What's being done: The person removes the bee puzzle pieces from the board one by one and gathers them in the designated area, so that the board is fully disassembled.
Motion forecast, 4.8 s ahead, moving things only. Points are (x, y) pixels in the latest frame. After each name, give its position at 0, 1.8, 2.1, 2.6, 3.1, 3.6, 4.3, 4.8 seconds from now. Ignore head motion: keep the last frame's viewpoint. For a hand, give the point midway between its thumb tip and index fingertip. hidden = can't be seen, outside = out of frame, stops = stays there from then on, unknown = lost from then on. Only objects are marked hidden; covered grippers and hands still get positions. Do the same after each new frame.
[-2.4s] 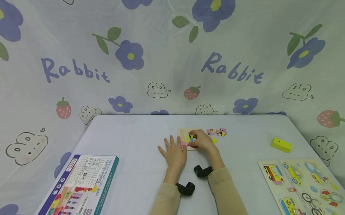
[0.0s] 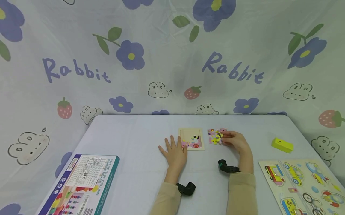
right hand: (220, 137) (215, 135) (208, 134) (200, 136) (197, 139) (197, 140) (198, 139) (200, 136)

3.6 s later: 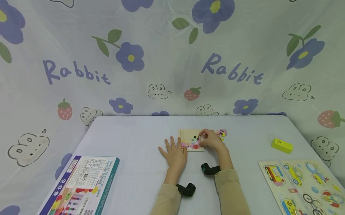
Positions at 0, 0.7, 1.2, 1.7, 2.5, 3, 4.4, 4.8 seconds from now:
black and white bee puzzle piece: (196, 139) (196, 139) (198, 136) (206, 134) (218, 135) (224, 138) (229, 140) (230, 141)
right hand: (197, 141) (198, 140) (200, 137) (208, 134) (220, 134) (226, 136) (226, 132) (216, 128)

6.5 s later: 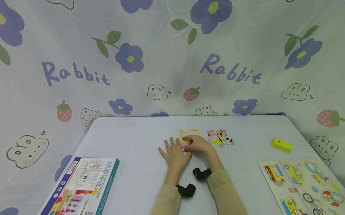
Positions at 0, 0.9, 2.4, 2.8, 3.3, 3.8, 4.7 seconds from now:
pink corner puzzle piece: (184, 146) (185, 144) (215, 149) stops
right hand: (181, 146) (184, 142) (214, 148) (214, 148) (205, 140) (191, 143) (190, 148)

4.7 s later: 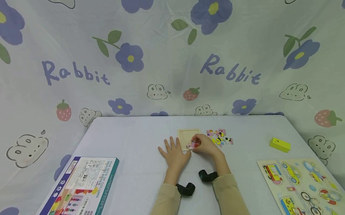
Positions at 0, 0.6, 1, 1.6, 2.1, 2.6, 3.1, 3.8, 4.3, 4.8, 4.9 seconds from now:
pink and white edge puzzle piece: (192, 145) (203, 141) (212, 140) (222, 146) (223, 147) stops
right hand: (190, 148) (202, 143) (211, 143) (222, 148) (222, 151) (216, 146) (204, 142) (194, 146) (193, 144) stops

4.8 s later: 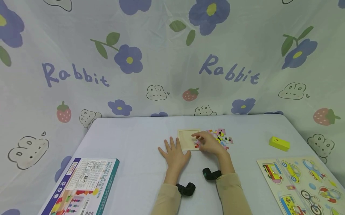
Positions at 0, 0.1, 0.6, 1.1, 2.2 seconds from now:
pink puzzle piece with red spot: (197, 144) (197, 144) (200, 140) (213, 139) (233, 147)
right hand: (193, 143) (194, 142) (198, 138) (211, 135) (233, 146)

